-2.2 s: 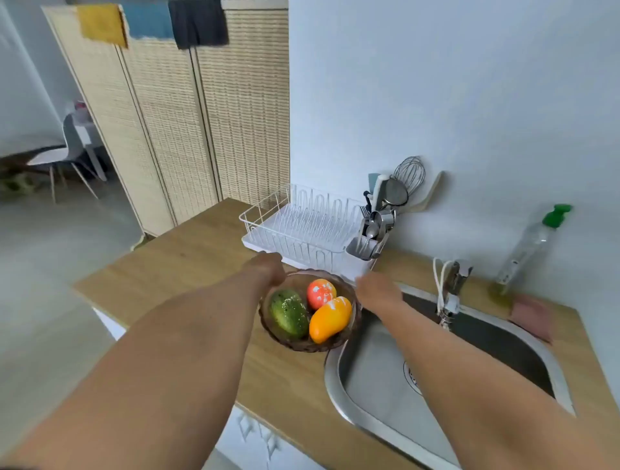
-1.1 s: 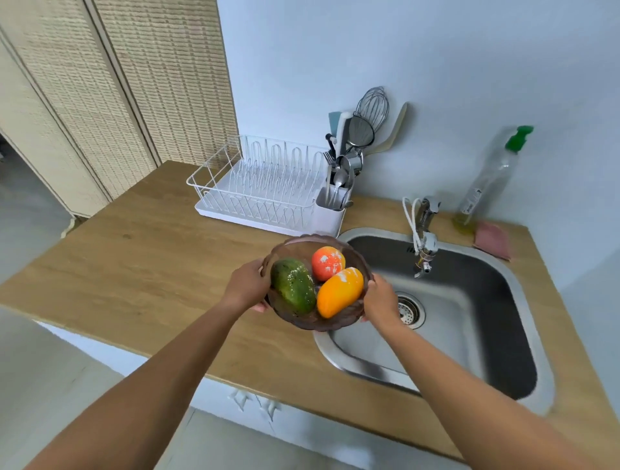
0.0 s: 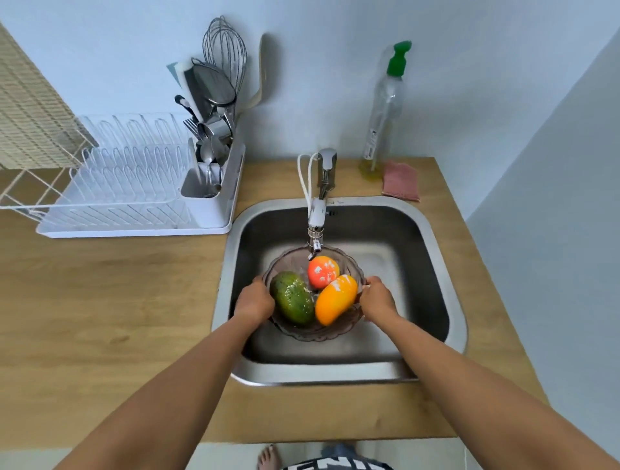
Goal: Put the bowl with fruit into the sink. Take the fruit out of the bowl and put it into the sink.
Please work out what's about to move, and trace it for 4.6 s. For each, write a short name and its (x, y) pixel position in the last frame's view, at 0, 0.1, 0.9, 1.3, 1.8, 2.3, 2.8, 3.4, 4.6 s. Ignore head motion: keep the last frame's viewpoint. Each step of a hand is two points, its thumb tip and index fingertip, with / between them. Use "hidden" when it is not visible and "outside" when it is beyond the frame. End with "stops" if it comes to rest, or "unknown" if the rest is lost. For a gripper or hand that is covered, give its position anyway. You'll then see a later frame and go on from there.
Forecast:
round red-orange fruit: (324, 271) (321, 272) (324, 275) (319, 273) (335, 252) (374, 251) stops
yellow mango: (336, 298) (335, 298) (332, 302) (332, 302) (332, 302) (332, 302) (332, 302) (331, 303) (379, 275)
left hand: (264, 297)/(264, 284) (264, 299)/(266, 289) (266, 301)/(270, 284) (264, 303)/(272, 283) (265, 302)/(274, 282) (266, 303)/(275, 284) (265, 306)/(277, 284) (265, 304)/(277, 283) (264, 302)/(270, 279)
right hand: (368, 291)/(363, 285) (365, 291)/(362, 284) (362, 279)/(364, 269) (314, 290)/(329, 258) (324, 268)/(339, 240) (366, 264)/(385, 240) (349, 286)/(337, 251) (347, 313)/(331, 281) (341, 279)/(351, 257)

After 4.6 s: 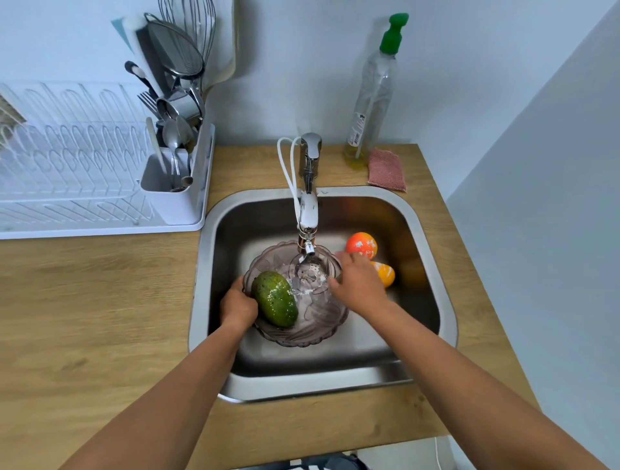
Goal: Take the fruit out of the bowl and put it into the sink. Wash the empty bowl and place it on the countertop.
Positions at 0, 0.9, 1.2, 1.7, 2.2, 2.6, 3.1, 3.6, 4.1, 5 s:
scalloped tinted glass bowl: (296, 295) (300, 292) (296, 292) (299, 292) (298, 288) (298, 274) (299, 265) (300, 270) (296, 272) (295, 266)
green avocado: (275, 298) (297, 288) (363, 291) (376, 311) (381, 313) stops
left hand: (244, 303)/(250, 277) (260, 299)/(254, 280) (253, 299)/(261, 281) (257, 305)/(264, 285) (259, 304)/(259, 283) (255, 288)/(254, 267) (256, 282)/(252, 259) (256, 285)/(253, 263) (255, 284)/(252, 265) (258, 273)/(259, 250)
right hand: (328, 277)/(338, 251) (291, 311)/(311, 273) (355, 313)/(380, 274) (377, 335)/(387, 294) (360, 237)/(364, 226) (313, 164)/(314, 139) (321, 158)/(317, 145) (321, 149)/(316, 140) (323, 214)/(317, 221) (295, 270)/(307, 257)

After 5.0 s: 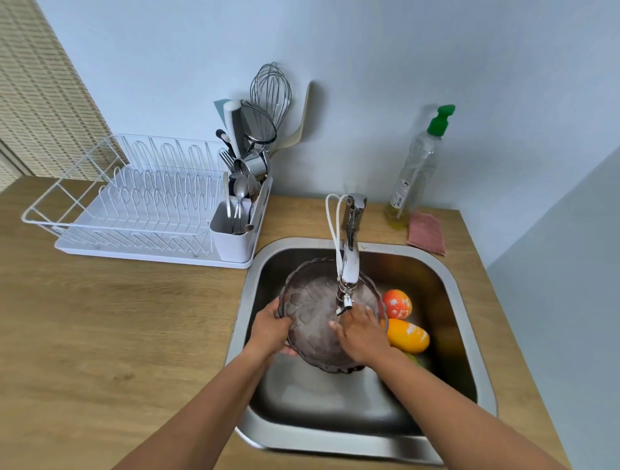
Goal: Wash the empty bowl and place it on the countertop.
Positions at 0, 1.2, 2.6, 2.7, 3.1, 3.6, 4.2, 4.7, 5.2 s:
scalloped tinted glass bowl: (329, 316) (321, 299) (343, 324) (347, 320) (330, 319) (338, 320) (326, 320) (345, 335) (346, 311)
left hand: (294, 317)/(299, 296) (288, 302)/(291, 274) (297, 339)/(300, 316) (303, 334)/(305, 310) (282, 321)/(289, 305) (293, 320)/(300, 300) (286, 270)/(286, 297) (287, 344)/(298, 349) (296, 299)/(300, 281)
right hand: (329, 319)/(340, 307) (339, 335)/(339, 319) (394, 298)/(394, 287) (400, 300)/(395, 290) (381, 310)/(378, 302) (391, 309)/(390, 293) (375, 341)/(361, 352) (396, 305)/(387, 291) (400, 309)/(391, 294)

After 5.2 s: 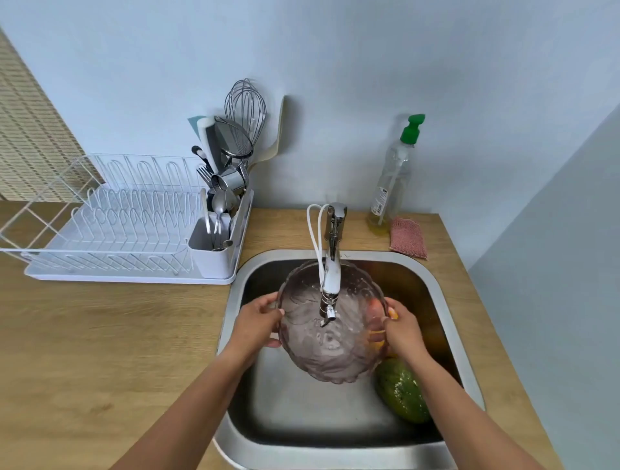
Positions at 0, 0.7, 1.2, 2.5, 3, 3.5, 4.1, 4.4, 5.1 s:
scalloped tinted glass bowl: (332, 322) (339, 337) (330, 347) (311, 351) (360, 336) (317, 338) (317, 337) (323, 345) (307, 336)
left hand: (280, 312)/(284, 294) (283, 335)/(284, 315) (269, 348)/(270, 332) (251, 319)/(257, 333) (300, 356)/(300, 343) (257, 330)/(265, 326) (258, 325)/(262, 318) (261, 349)/(269, 350) (279, 295)/(283, 282)
right hand: (386, 316)/(377, 301) (398, 321)/(393, 308) (387, 323)/(384, 309) (366, 359)/(355, 366) (413, 307)/(410, 292) (375, 325)/(366, 313) (374, 324)/(369, 311) (381, 314)/(379, 302) (351, 369)/(338, 356)

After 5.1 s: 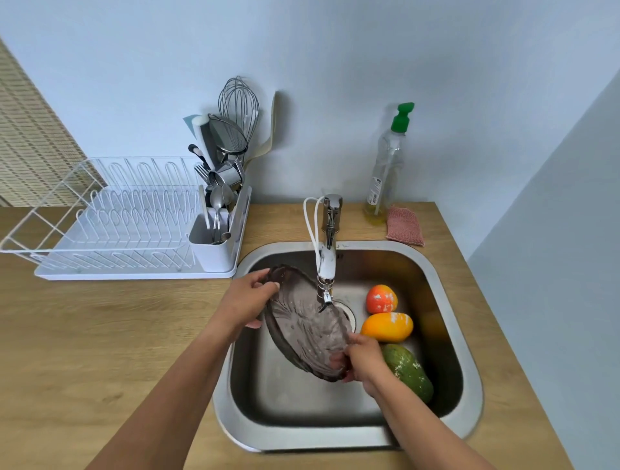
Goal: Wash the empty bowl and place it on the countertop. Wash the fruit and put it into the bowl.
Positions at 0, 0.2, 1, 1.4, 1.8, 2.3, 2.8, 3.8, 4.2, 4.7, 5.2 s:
scalloped tinted glass bowl: (307, 324) (303, 320) (289, 326) (287, 327) (286, 328) (286, 328) (275, 328) (175, 328) (173, 329) (157, 336) (157, 336)
left hand: (277, 284)/(281, 271) (292, 279)/(281, 262) (290, 277)/(274, 265) (289, 279)/(277, 269) (290, 279)/(280, 270) (289, 279)/(275, 271) (265, 282)/(260, 268) (96, 367)/(91, 352) (95, 362)/(67, 350) (274, 321)/(284, 312) (352, 324)/(350, 314)
right hand: (352, 355)/(339, 342) (338, 360)/(324, 348) (319, 372)/(305, 372) (317, 374)/(304, 374) (315, 375)/(303, 376) (315, 376)/(301, 377) (309, 377)/(294, 376) (223, 311)/(224, 292) (222, 309)/(228, 291) (325, 332)/(314, 331) (407, 320)/(410, 307)

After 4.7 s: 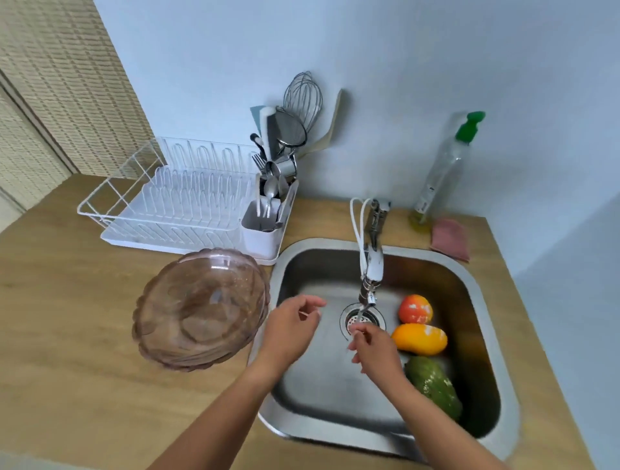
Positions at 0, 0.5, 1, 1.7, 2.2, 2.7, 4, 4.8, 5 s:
yellow mango: (418, 339) (418, 339) (419, 339) (358, 330) (342, 333) (349, 332) (347, 323) stops
left hand: (314, 314)/(325, 307) (385, 330)/(384, 320) (404, 343)/(396, 328) (358, 339)/(349, 324) (347, 345)/(332, 325) (346, 332)/(338, 333) (337, 313)/(335, 333) (352, 333)/(340, 329) (335, 314)/(341, 343)
right hand: (359, 333)/(348, 330) (444, 336)/(448, 323) (449, 341)/(450, 322) (368, 321)/(374, 305) (346, 315)/(353, 309) (357, 312)/(356, 304) (363, 302)/(356, 295) (370, 307)/(358, 301) (350, 316)/(357, 300)

